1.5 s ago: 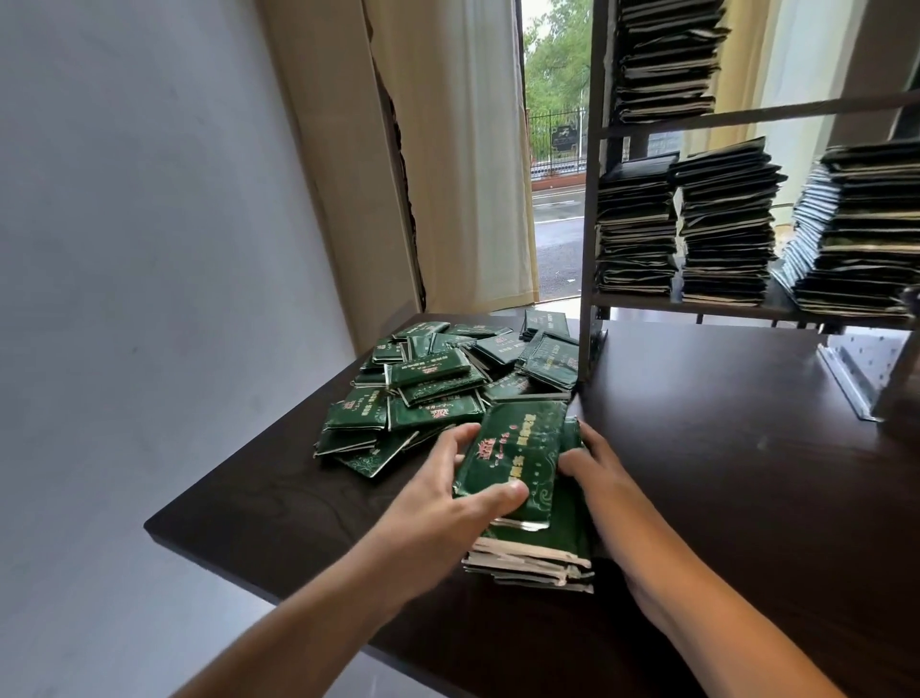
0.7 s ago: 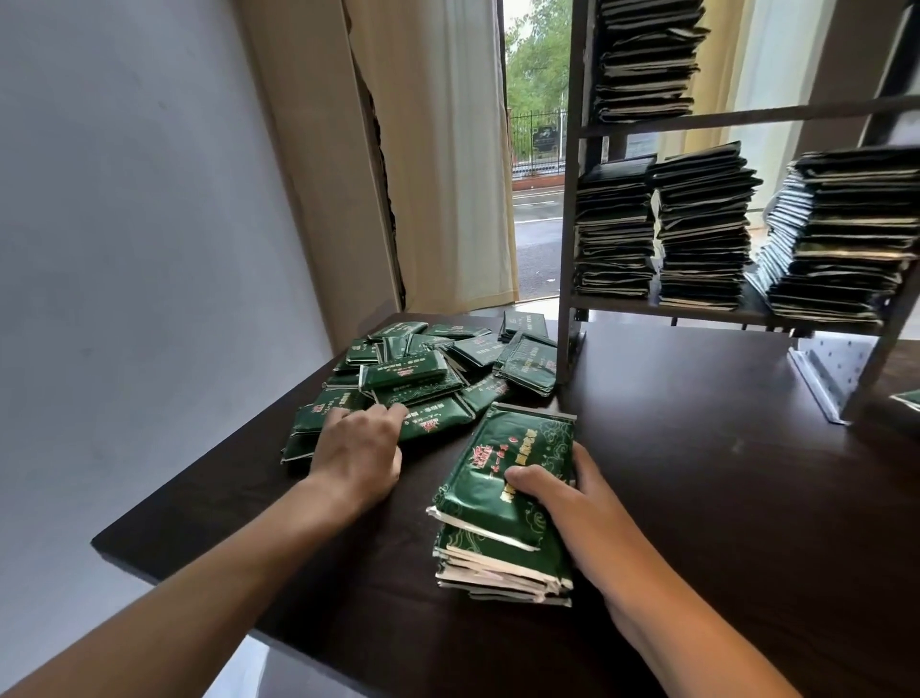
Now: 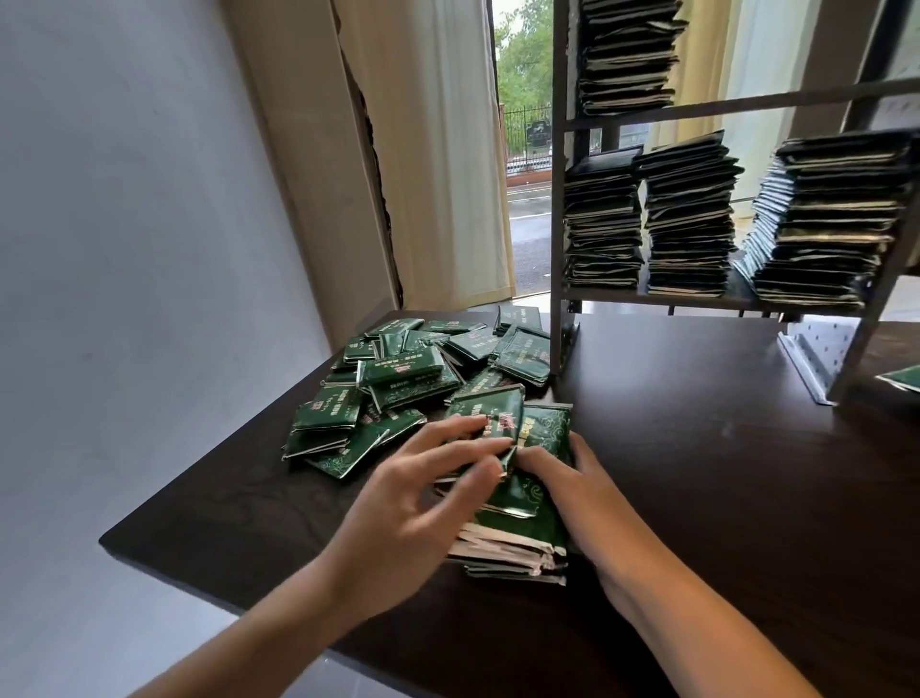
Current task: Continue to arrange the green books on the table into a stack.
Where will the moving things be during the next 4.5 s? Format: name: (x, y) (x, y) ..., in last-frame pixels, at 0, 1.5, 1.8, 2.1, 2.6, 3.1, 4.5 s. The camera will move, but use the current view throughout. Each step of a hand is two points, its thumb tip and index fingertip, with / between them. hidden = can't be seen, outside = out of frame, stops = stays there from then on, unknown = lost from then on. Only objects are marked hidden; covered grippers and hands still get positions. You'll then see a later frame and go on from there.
stack of green books: (515, 504) (476, 457) (484, 456) (506, 456) (504, 470) (491, 470) (510, 478)
green book: (482, 429) (452, 401) (468, 408) (500, 433) (506, 502) (487, 464) (509, 470)
left hand: (502, 467)/(518, 447) (472, 421)/(502, 427) (494, 451)/(521, 442) (517, 500)/(454, 375) (518, 570)/(475, 452) (484, 548)/(522, 487) (411, 420)/(382, 384)
right hand: (505, 451)/(511, 429) (525, 422)/(527, 384) (516, 430)/(511, 389) (527, 462)/(514, 394) (517, 519)/(516, 383) (480, 460)/(529, 373) (505, 446)/(538, 413)

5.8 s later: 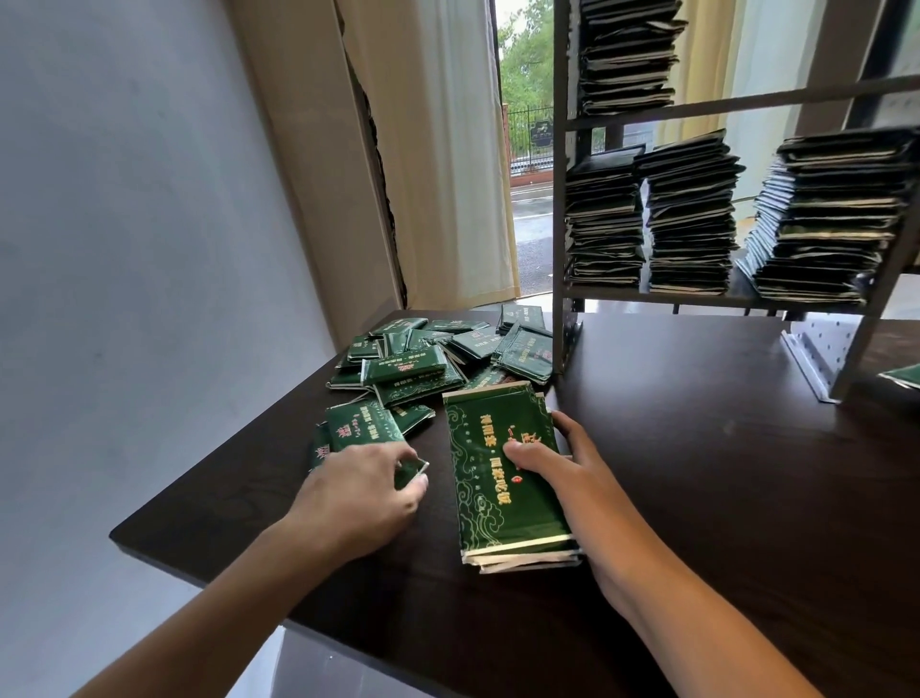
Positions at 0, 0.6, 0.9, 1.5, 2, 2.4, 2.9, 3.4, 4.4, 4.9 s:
stack of green books: (510, 478) (510, 477) (512, 474) (512, 475) (508, 476) (509, 478) (514, 475) (531, 524) (523, 509) (520, 509)
green book: (362, 429) (400, 444) (419, 456) (395, 475) (394, 470) (401, 433) (422, 374) (536, 444) (512, 413) (510, 425)
left hand: (431, 468)/(420, 445) (429, 476)/(422, 431) (430, 478)/(431, 458) (443, 510)/(425, 455) (392, 516)/(439, 448) (403, 452)/(427, 395) (413, 382)/(426, 324) (518, 480)/(543, 417) (504, 463)/(510, 395) (474, 470)/(523, 411)
right hand: (503, 438)/(536, 404) (507, 437)/(536, 406) (509, 436)/(535, 409) (508, 439)/(537, 408) (506, 438)/(530, 399) (506, 440)/(527, 403) (514, 436)/(528, 415) (523, 434)/(518, 409) (514, 444)/(516, 407) (519, 437)/(518, 405)

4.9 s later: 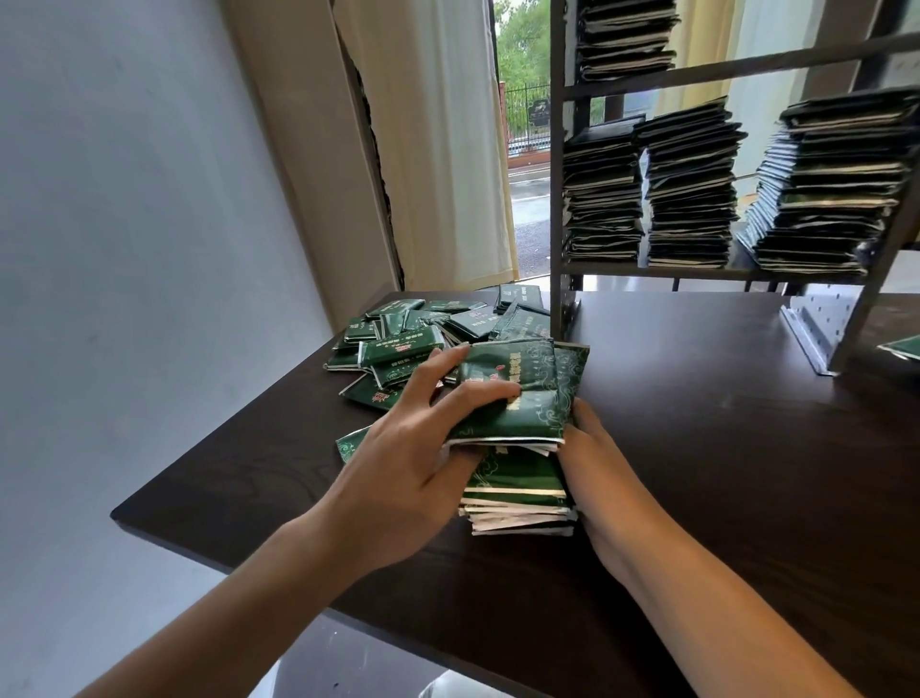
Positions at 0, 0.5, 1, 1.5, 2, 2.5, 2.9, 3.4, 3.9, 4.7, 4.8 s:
stack of green books: (517, 482) (520, 483) (518, 482) (516, 479) (514, 480) (516, 485) (518, 485) (516, 485) (509, 451) stops
green book: (506, 393) (506, 393) (506, 393) (495, 386) (487, 386) (480, 398) (476, 406) (484, 401) (502, 406) (501, 489) (510, 499)
left hand: (471, 443)/(519, 383) (471, 447)/(522, 384) (474, 450)/(522, 387) (455, 432)/(504, 375) (437, 438)/(497, 383) (441, 461)/(494, 394) (447, 472)/(484, 399) (460, 460)/(500, 395) (514, 435)/(471, 366) (503, 514)/(500, 410) (512, 526)/(529, 432)
right hand: (516, 410)/(515, 380) (520, 409)/(516, 383) (517, 412)/(512, 385) (515, 403)/(524, 380) (514, 405)/(521, 380) (512, 405)/(522, 382) (510, 403)/(523, 384) (516, 403)/(521, 383) (545, 381)/(512, 375) (470, 474)/(558, 329) (472, 474)/(561, 327)

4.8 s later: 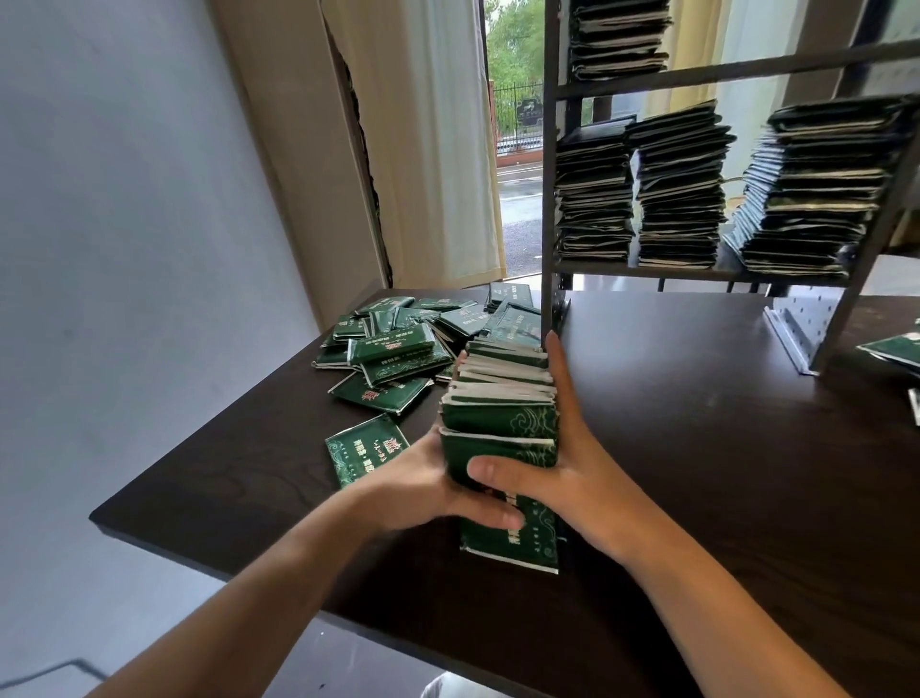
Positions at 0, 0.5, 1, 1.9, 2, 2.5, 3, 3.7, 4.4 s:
stack of green books: (502, 446) (517, 451) (541, 439) (525, 445) (523, 442) (524, 463) (528, 447) stops
green book: (503, 498) (518, 494) (547, 434) (525, 434) (523, 432) hidden hidden hidden hidden
green book: (368, 450) (368, 450) (387, 435) (420, 408) (422, 383) (516, 389) (533, 406) (534, 398) (533, 398)
green book: (379, 393) (379, 393) (379, 393) (379, 393) (379, 393) (379, 393) (379, 393) (415, 403) (416, 286)
left hand: (505, 524)/(522, 431) (519, 513)/(521, 399) (517, 399)/(529, 416) (414, 424)/(419, 405) (424, 392)/(421, 379) (519, 402)/(516, 348) (540, 437)/(523, 384) (433, 426)/(424, 403) (386, 296)/(394, 278)
right hand: (467, 473)/(554, 326) (487, 455)/(572, 319) (542, 402)/(522, 374) (525, 401)/(536, 365) (526, 399)/(537, 366) (524, 389)/(543, 364) (516, 396)/(544, 363) (531, 387)/(546, 369) (529, 383)/(546, 364)

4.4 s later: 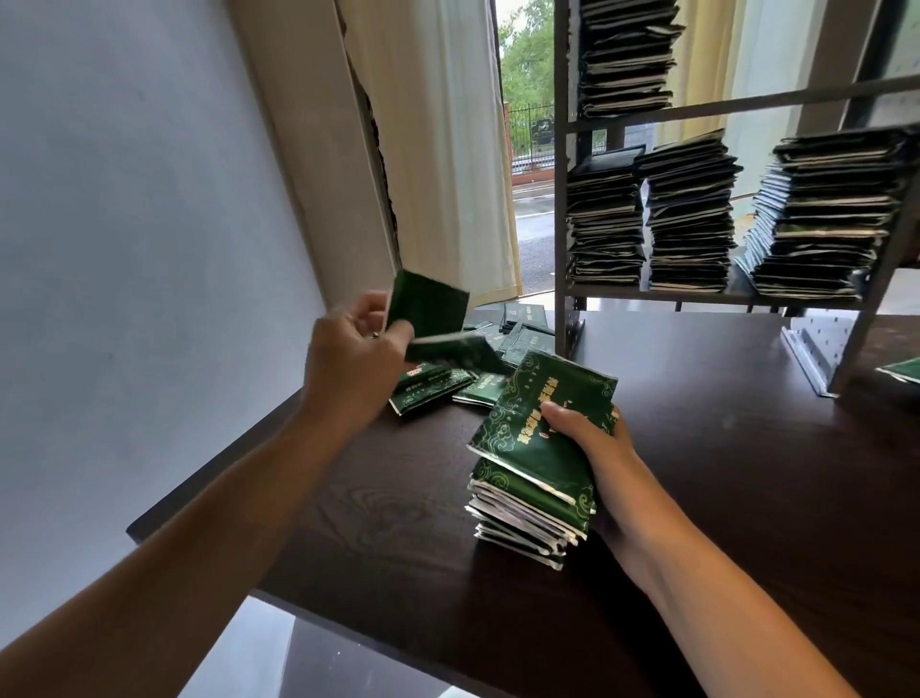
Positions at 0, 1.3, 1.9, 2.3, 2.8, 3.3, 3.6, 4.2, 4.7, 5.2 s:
stack of green books: (538, 463) (541, 463) (540, 453) (537, 481) (563, 471) (564, 468) (570, 467) (552, 464) (548, 465) (538, 472)
green book: (434, 319) (543, 406) (507, 444) (444, 499) (476, 408) (479, 396) (495, 392) (457, 407) (495, 417) hidden
green book: (407, 367) (407, 367) (407, 367) (407, 367) (407, 367) (415, 366) (418, 377) (425, 389) (427, 418) (528, 382)
left hand: (405, 324)/(413, 308) (520, 453)/(527, 418) (528, 505)/(503, 350) (518, 565)/(490, 389) (551, 421)/(565, 463) (429, 381)/(418, 345) (413, 389)/(415, 375) (436, 419)/(432, 365) (400, 420)/(421, 404) (491, 396)/(521, 369)
right hand: (542, 408)/(559, 388) (545, 412)/(554, 384) (543, 490)/(605, 329) (544, 566)/(589, 370) (567, 426)/(589, 422) (557, 406)/(555, 430) (572, 406)/(565, 415) (548, 395)/(556, 413) (553, 403)/(552, 411) (580, 388)/(536, 410)

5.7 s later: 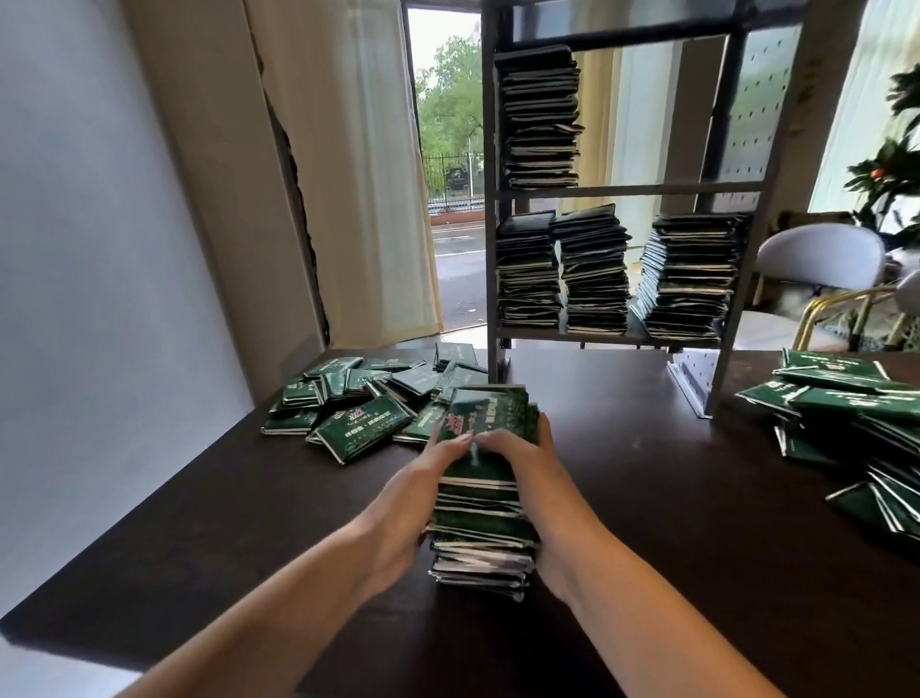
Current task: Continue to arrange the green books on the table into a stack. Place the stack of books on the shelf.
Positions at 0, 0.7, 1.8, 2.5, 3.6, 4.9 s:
stack of green books: (484, 492) (484, 488) (478, 499) (481, 491) (515, 499) (682, 85)
green book: (362, 427) (376, 428) (464, 300) (496, 415) (534, 428) outside
left hand: (478, 439)/(501, 451) (371, 452)/(380, 424) (424, 239)/(429, 219) (447, 406)/(463, 393) (499, 428)/(508, 490) outside/(725, 59)
right hand: (467, 424)/(492, 403) (482, 446)/(489, 428) (469, 439)/(486, 423) (504, 423)/(503, 417) (537, 440)/(499, 473) outside/(689, 5)

